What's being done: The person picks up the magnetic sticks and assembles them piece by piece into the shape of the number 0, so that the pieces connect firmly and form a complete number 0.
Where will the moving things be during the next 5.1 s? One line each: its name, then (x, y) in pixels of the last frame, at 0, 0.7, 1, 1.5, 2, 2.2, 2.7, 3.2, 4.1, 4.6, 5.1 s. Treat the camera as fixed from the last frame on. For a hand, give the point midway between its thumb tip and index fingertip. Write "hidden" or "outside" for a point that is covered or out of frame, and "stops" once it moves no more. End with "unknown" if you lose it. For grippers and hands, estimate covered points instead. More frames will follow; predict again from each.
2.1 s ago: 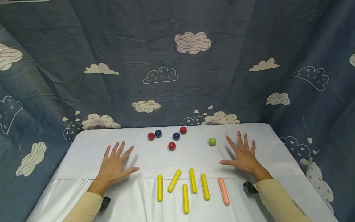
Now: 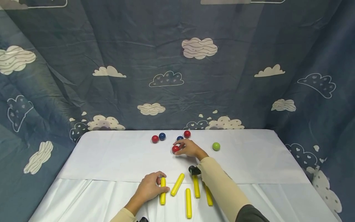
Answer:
yellow magnetic stick: (163, 191) (161, 191) (159, 189) (157, 167) (165, 150) (167, 149) (168, 147) stops
left hand: (173, 182) (170, 182) (169, 180) (169, 164) (175, 148) (177, 147) (178, 145) (180, 145) (179, 145) (179, 145) (165, 133)
right hand: (179, 149) (180, 149) (180, 149) (182, 149) (185, 148) (185, 148) (185, 148) (186, 148) (186, 144) stops

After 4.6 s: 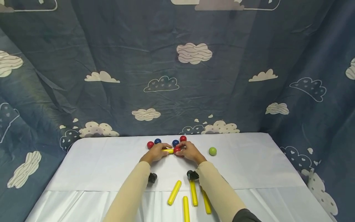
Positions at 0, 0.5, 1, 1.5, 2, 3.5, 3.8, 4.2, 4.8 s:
left hand: (176, 150) (160, 138) (157, 141) (156, 144) (155, 148) (162, 160) (176, 176) (185, 183) (183, 186)

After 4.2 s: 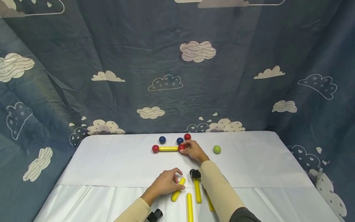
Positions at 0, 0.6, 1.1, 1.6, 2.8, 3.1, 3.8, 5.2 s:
yellow magnetic stick: (178, 189) (178, 189) (176, 188) (167, 180) (153, 160) stops
left hand: (188, 181) (187, 183) (186, 182) (174, 173) (158, 155) (159, 156) (158, 157) (170, 139)

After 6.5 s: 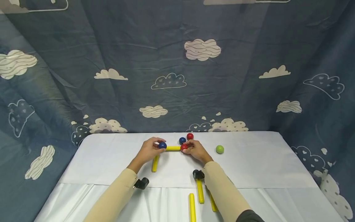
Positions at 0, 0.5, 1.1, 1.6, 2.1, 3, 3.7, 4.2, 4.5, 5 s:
blue magnetic ball: (163, 146) (157, 158) (152, 170) (151, 174) stops
left hand: (171, 145) (166, 156) (162, 169) (159, 172) (160, 173) (163, 173) (163, 172) (163, 171) stops

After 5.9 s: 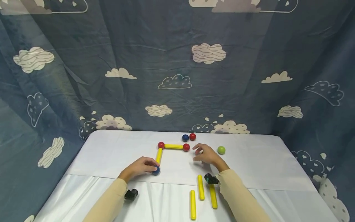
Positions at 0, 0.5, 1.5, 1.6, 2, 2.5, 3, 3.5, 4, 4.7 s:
yellow magnetic stick: (201, 187) (201, 187) (196, 183) (193, 180) (177, 177) (156, 188) (153, 186) stops
right hand: (198, 154) (203, 176) (197, 176) (194, 173) (181, 169) (161, 181) (159, 179) (160, 178) (184, 158) (222, 144)

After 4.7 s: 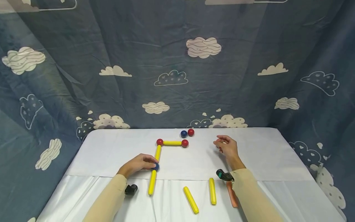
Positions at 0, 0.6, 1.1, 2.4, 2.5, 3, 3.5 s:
green magnetic ball: (220, 144) (220, 144) (219, 145) (165, 173) (160, 176) (146, 197) (145, 202)
right hand: (220, 139) (223, 141) (222, 143) (168, 174) (164, 177) (149, 197) (148, 203)

